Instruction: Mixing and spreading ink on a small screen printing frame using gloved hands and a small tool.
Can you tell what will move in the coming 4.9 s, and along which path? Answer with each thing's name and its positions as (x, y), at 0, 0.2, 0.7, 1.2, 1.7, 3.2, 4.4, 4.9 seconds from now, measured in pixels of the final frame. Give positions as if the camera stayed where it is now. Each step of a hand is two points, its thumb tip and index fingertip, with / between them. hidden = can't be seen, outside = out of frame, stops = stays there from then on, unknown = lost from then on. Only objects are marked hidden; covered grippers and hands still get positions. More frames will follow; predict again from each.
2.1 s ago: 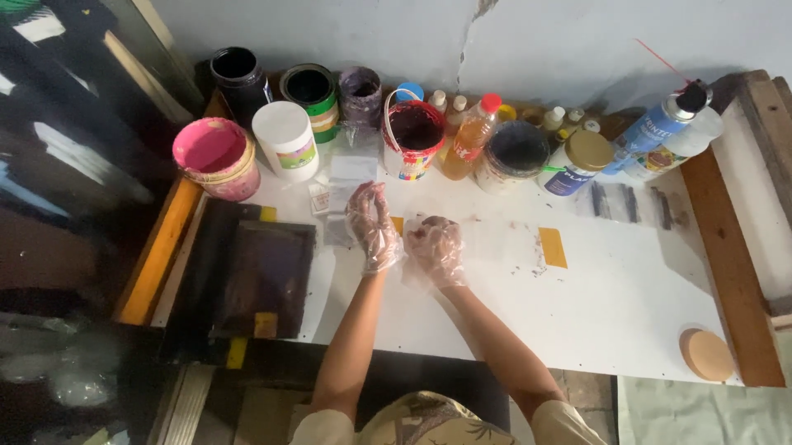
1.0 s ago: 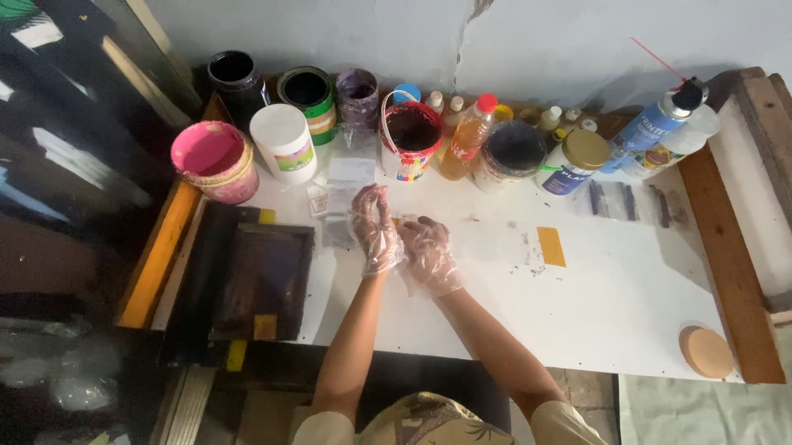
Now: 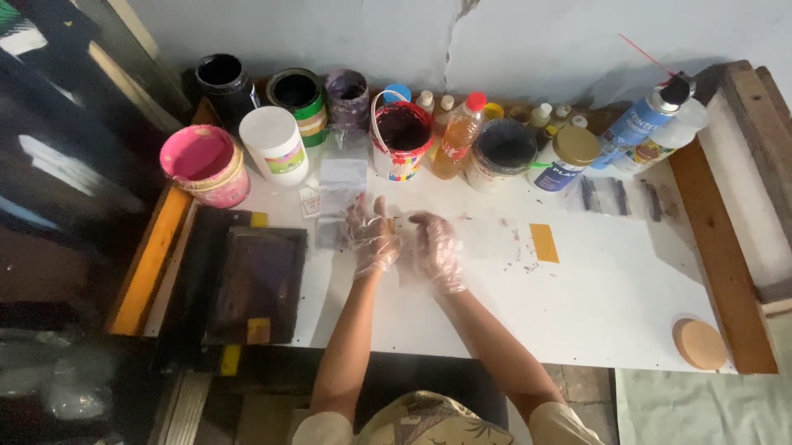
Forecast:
left hand: (397, 238)/(377, 196) (395, 237)/(379, 199) (399, 230)/(388, 223) (391, 234)/(388, 233) (397, 224)/(392, 226) (386, 227)/(386, 224) (420, 223)/(427, 210) (454, 248)/(437, 254)
right hand: (420, 226)/(415, 217) (482, 215)/(483, 207) (532, 224)/(538, 221) (525, 227)/(536, 219) (523, 228)/(532, 220) (507, 222)/(515, 230) (537, 217)/(533, 213) (462, 234)/(469, 239)

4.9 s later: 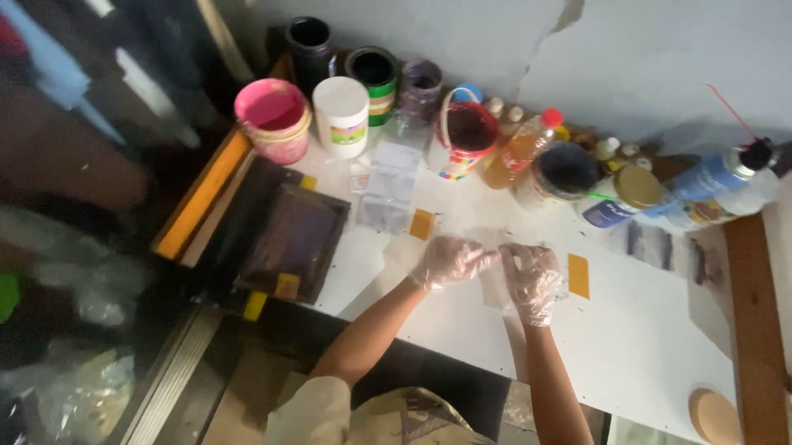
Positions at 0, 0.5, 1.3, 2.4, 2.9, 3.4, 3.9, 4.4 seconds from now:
small screen printing frame: (295, 242) (295, 242) (289, 236) (533, 260) (551, 266) (572, 276) (574, 282) (547, 262)
small yellow squeegee: (287, 286) (283, 285) (277, 283) (531, 297) (550, 307) (575, 318) (577, 325) (546, 303)
left hand: (493, 257)/(474, 259) (298, 228)/(285, 218) (249, 238)/(239, 233) (501, 260)/(490, 247) (530, 275)/(509, 261) (541, 301)/(539, 278) (543, 307)/(546, 279) (527, 270)/(511, 257)
right hand: (502, 246)/(509, 253) (344, 267)/(349, 260) (307, 254)/(326, 256) (556, 270)/(571, 274) (577, 281)/(585, 279) (589, 287)/(598, 288) (600, 288)/(605, 291) (566, 271)/(578, 274)

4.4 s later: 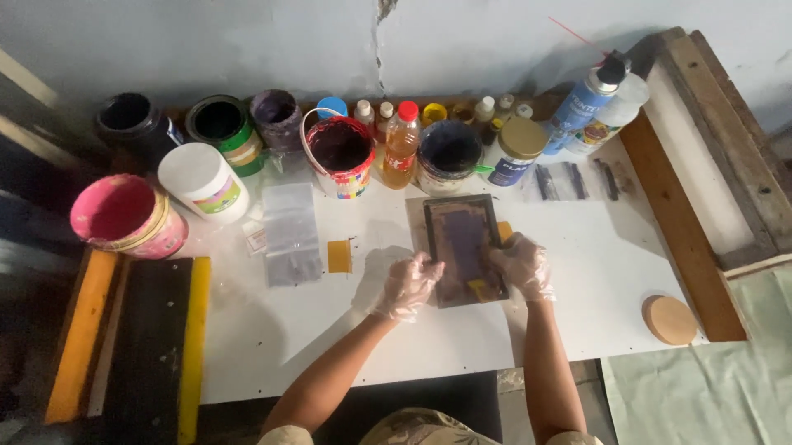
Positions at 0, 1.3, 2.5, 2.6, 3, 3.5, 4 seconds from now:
green plastic spoon: (485, 169) (485, 169) (485, 169) (485, 169) (485, 169) (489, 141) (515, 152)
left hand: (451, 266)/(433, 258) (432, 264)/(422, 262) (434, 263)/(423, 263) (435, 263)/(424, 265) (442, 262)/(430, 259) (456, 301)/(443, 301) (449, 272)/(445, 256)
right hand: (485, 253)/(499, 248) (476, 248)/(488, 245) (503, 232)/(508, 238) (516, 225)/(516, 230) (469, 191)/(500, 161) (473, 139)/(482, 152) (497, 146)/(498, 159)

